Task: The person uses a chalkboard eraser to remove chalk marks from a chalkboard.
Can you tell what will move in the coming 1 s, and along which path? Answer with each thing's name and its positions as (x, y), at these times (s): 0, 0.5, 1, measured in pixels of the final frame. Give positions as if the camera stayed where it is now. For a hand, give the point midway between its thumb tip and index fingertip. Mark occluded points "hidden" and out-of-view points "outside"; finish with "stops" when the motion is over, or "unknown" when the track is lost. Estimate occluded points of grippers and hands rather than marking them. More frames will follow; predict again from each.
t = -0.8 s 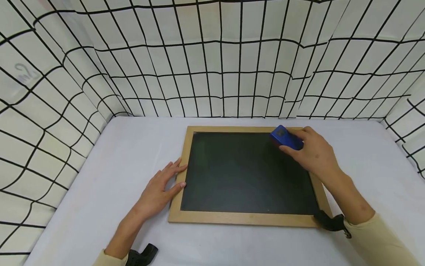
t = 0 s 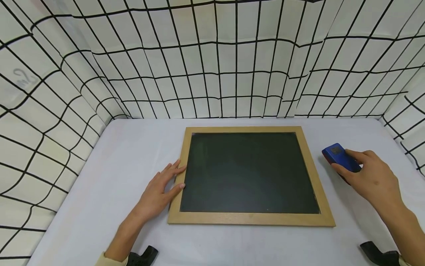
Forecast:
blue chalkboard eraser: (341, 159) (362, 174) (386, 192)
right hand: (330, 158) (354, 171) (376, 183)

